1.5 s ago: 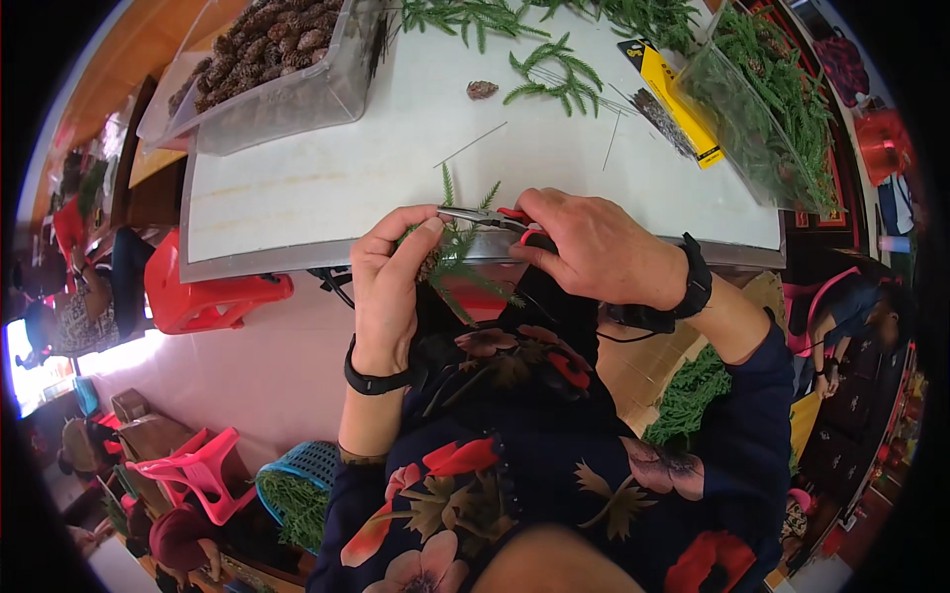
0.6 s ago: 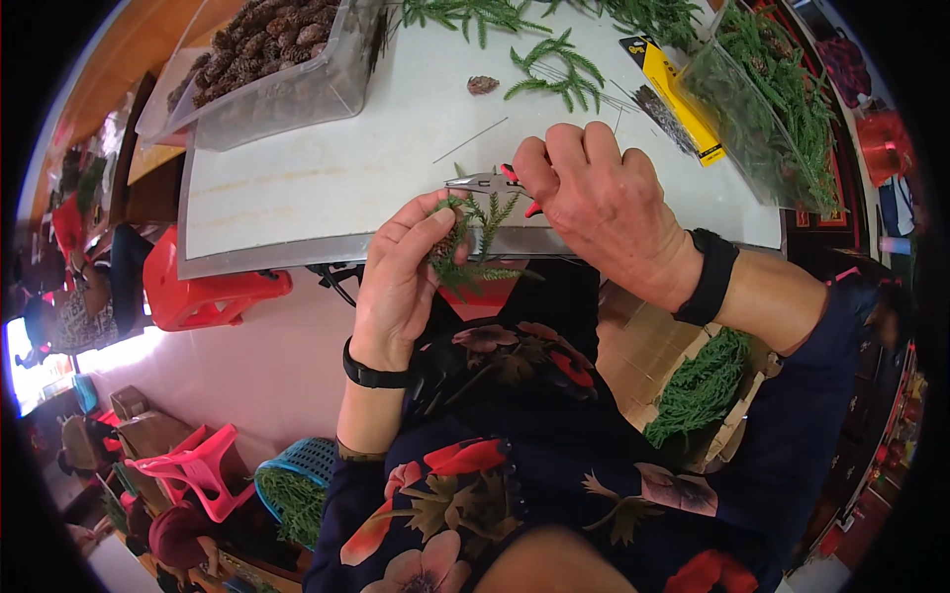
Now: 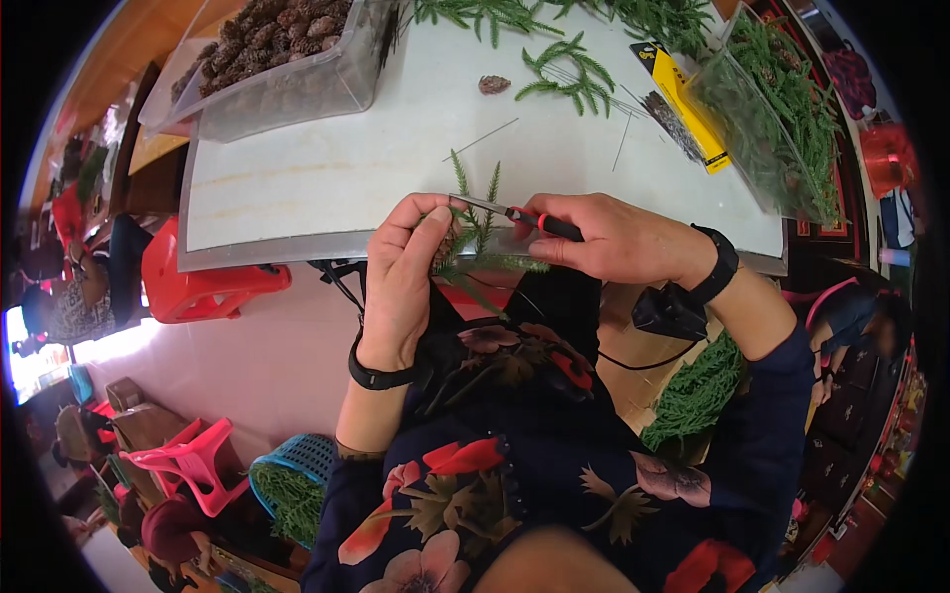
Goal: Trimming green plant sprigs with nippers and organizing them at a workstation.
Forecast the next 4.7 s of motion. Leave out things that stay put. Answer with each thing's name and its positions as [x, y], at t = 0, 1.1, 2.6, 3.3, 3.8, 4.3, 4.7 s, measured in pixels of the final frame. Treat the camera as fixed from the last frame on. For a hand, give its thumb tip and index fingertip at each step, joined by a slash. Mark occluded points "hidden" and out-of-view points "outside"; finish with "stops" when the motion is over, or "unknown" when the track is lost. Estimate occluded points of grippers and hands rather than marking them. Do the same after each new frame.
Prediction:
green sprig ring with pine cone: [469, 246] [473, 262] [458, 265] [462, 246] [468, 257] [474, 247] [456, 231]
left hand: [440, 210]/[458, 204] [448, 219]/[465, 224] [436, 226]/[460, 232] [435, 211]/[456, 217] [443, 217]/[463, 227] [452, 216]/[467, 223] [449, 218]/[447, 221]
right hand: [533, 255]/[525, 231] [546, 270]/[534, 250] [542, 254]/[533, 224] [539, 248]/[534, 216] [533, 253]/[534, 230] [540, 256]/[547, 225] [537, 254]/[543, 227]

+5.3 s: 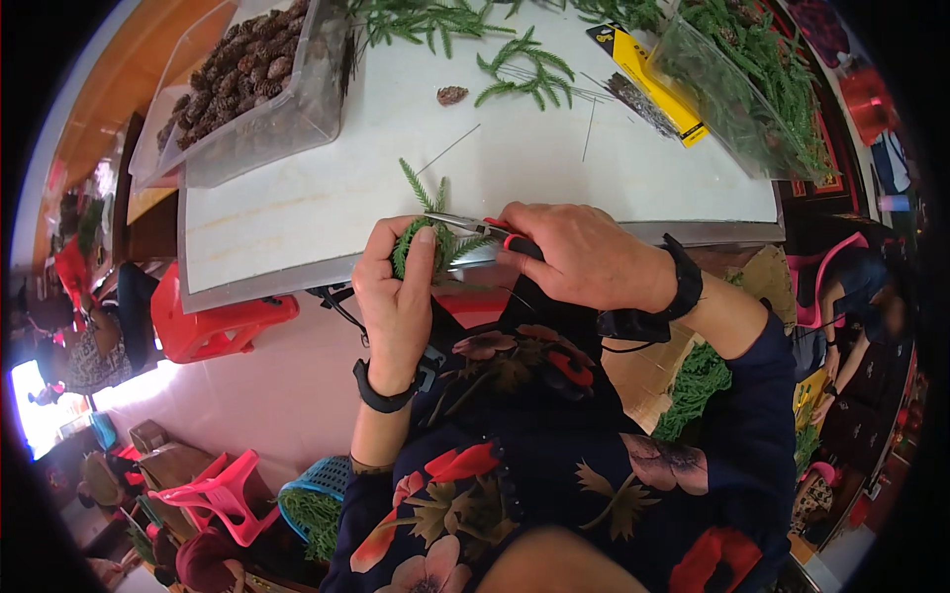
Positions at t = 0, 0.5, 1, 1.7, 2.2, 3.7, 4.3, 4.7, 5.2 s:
red-handled pliers: [497, 233] [515, 236] outside [747, 9] [555, 139] [566, 142] stops
green sprig ring with pine cone: [430, 242] [451, 245] outside outside hidden hidden hidden hidden hidden
left hand: [423, 232]/[425, 233] [441, 243]/[427, 212] [427, 215]/[418, 199] [427, 215]/[422, 207] [428, 223]/[421, 212] [451, 228]/[442, 214] [455, 231]/[446, 217] [352, 266]/[335, 240] [220, 72]/[212, 55]
right hand: [509, 257]/[511, 230] [520, 257]/[536, 238] [780, 4]/[784, 21] [720, 14]/[725, 11] [557, 169]/[564, 128] [304, 36]/[320, 27] [326, 34]/[321, 31] [261, 29]/[279, 30] [416, 202]/[405, 205]

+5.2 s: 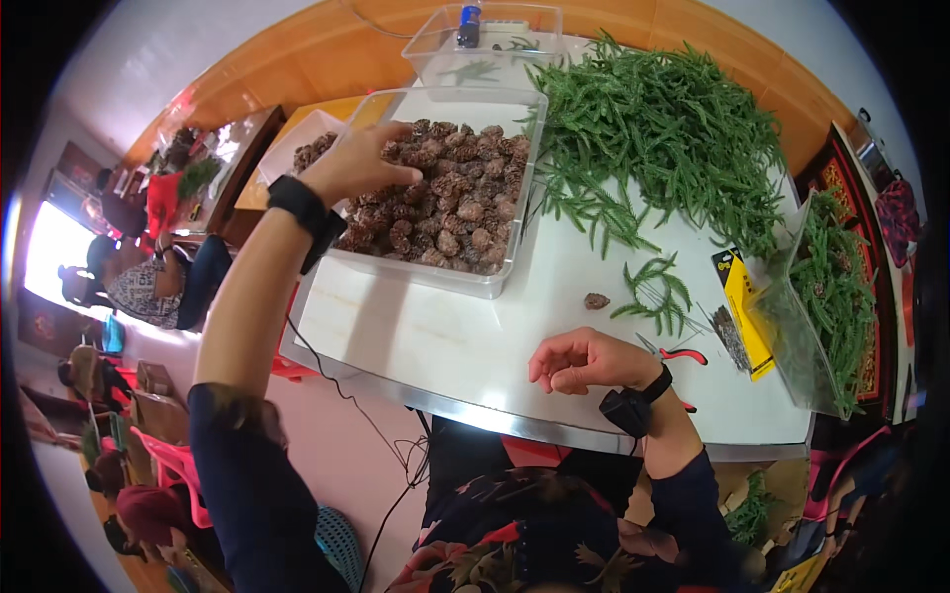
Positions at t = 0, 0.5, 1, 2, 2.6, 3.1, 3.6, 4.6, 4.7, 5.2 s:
brown pine cone: hidden hidden hidden hidden hidden [599, 270] [627, 269] stops
brown pine cone: hidden hidden hidden hidden hidden hidden [495, 111] [584, 287] stops
left hand: [411, 171]/[404, 144] [418, 195]/[432, 159] [399, 158]/[409, 134] [477, 116]/[469, 118] [482, 105]/[481, 102] [519, 106]/[524, 94] [492, 93]/[493, 98] [487, 161]/[492, 146] [482, 165]/[487, 153] [499, 88]/[503, 95]
right hand: [548, 389]/[536, 384] [535, 380]/[524, 379] [531, 375]/[517, 373] stops

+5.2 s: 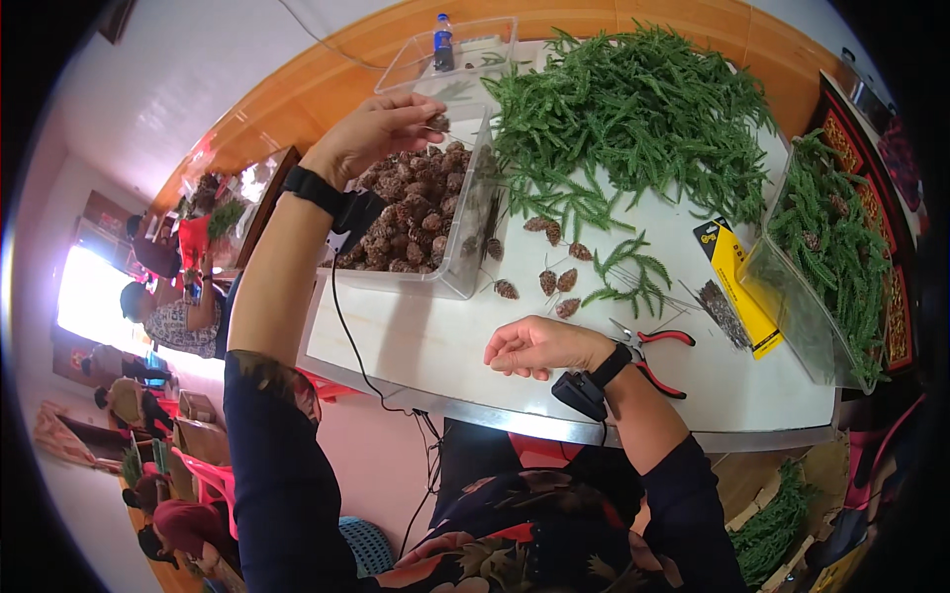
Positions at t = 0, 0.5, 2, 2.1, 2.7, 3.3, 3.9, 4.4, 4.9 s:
pine cone with wire: [438, 123] [562, 252] [562, 252] [562, 252] [562, 252] [554, 250] [584, 297] [599, 337] [650, 367]
brown pine cone: hidden hidden [476, 151] [535, 205] [534, 308] stops
left hand: [432, 107]/[444, 112] [418, 221]/[431, 183] [460, 169]/[460, 138] [521, 225]/[515, 191] [527, 265]/[522, 263] [518, 248]/[511, 248] [526, 289]/[527, 290] [557, 308]/[566, 309] [607, 273]/[605, 264]

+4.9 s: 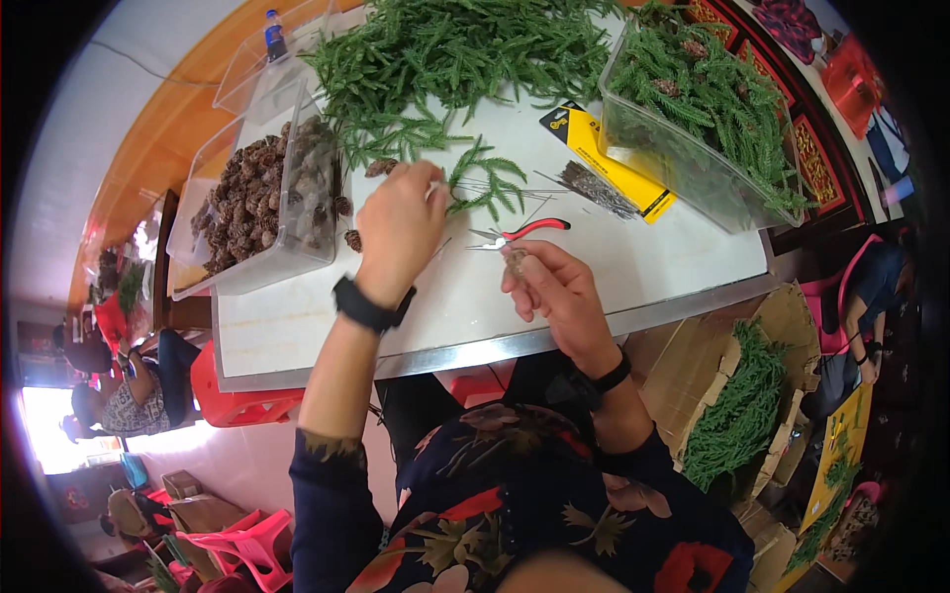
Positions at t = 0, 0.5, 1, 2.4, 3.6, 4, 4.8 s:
green sprig ring: [484, 179] [468, 156] [365, 283] [376, 328] [367, 332] [368, 320] [399, 356]
pine cone with wire: [515, 261] [551, 281] [483, 261] [387, 340] [404, 322] [409, 314] [418, 360]
left hand: [445, 187]/[442, 180] [432, 157]/[424, 157] [343, 268]/[338, 258] [363, 333]/[358, 316] [328, 342]/[347, 329] [329, 337]/[344, 320] [375, 349]/[377, 329]
right hand: [524, 264]/[498, 255] [562, 281]/[535, 266] [495, 265]/[467, 234] [404, 343]/[393, 326] [421, 322]/[404, 307] [422, 321]/[405, 299] [440, 367]/[419, 351]

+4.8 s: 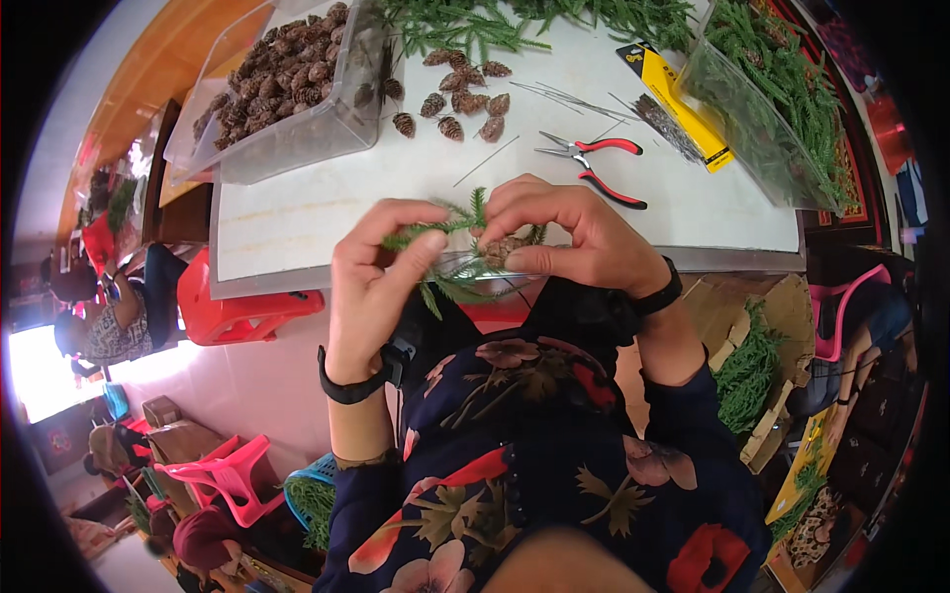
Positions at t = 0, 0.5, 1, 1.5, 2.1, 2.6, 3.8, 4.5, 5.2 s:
green sprig ring: [460, 249] [461, 222] [448, 214] [456, 230] [459, 235] [464, 237] [479, 269] [492, 277] [484, 261]
pine cone with wire: [500, 249] [499, 239] [480, 236] [466, 237] [460, 250] [469, 251] [491, 272] [503, 278] [475, 280]
left hand: [434, 237]/[436, 215] [432, 221]/[432, 211] [408, 224]/[417, 212] [417, 234]/[430, 222] [430, 236]/[437, 225] [452, 245]/[452, 235] [477, 260]/[481, 256] [481, 263]/[487, 260] [471, 254]/[476, 246]
right hand: [513, 266]/[491, 244] [506, 254]/[503, 227] [490, 242]/[480, 235] [477, 246]/[467, 231] [465, 263]/[463, 241] [474, 258]/[475, 242] [476, 240]/[477, 231] [502, 250]/[490, 241] [611, 191]/[606, 139]

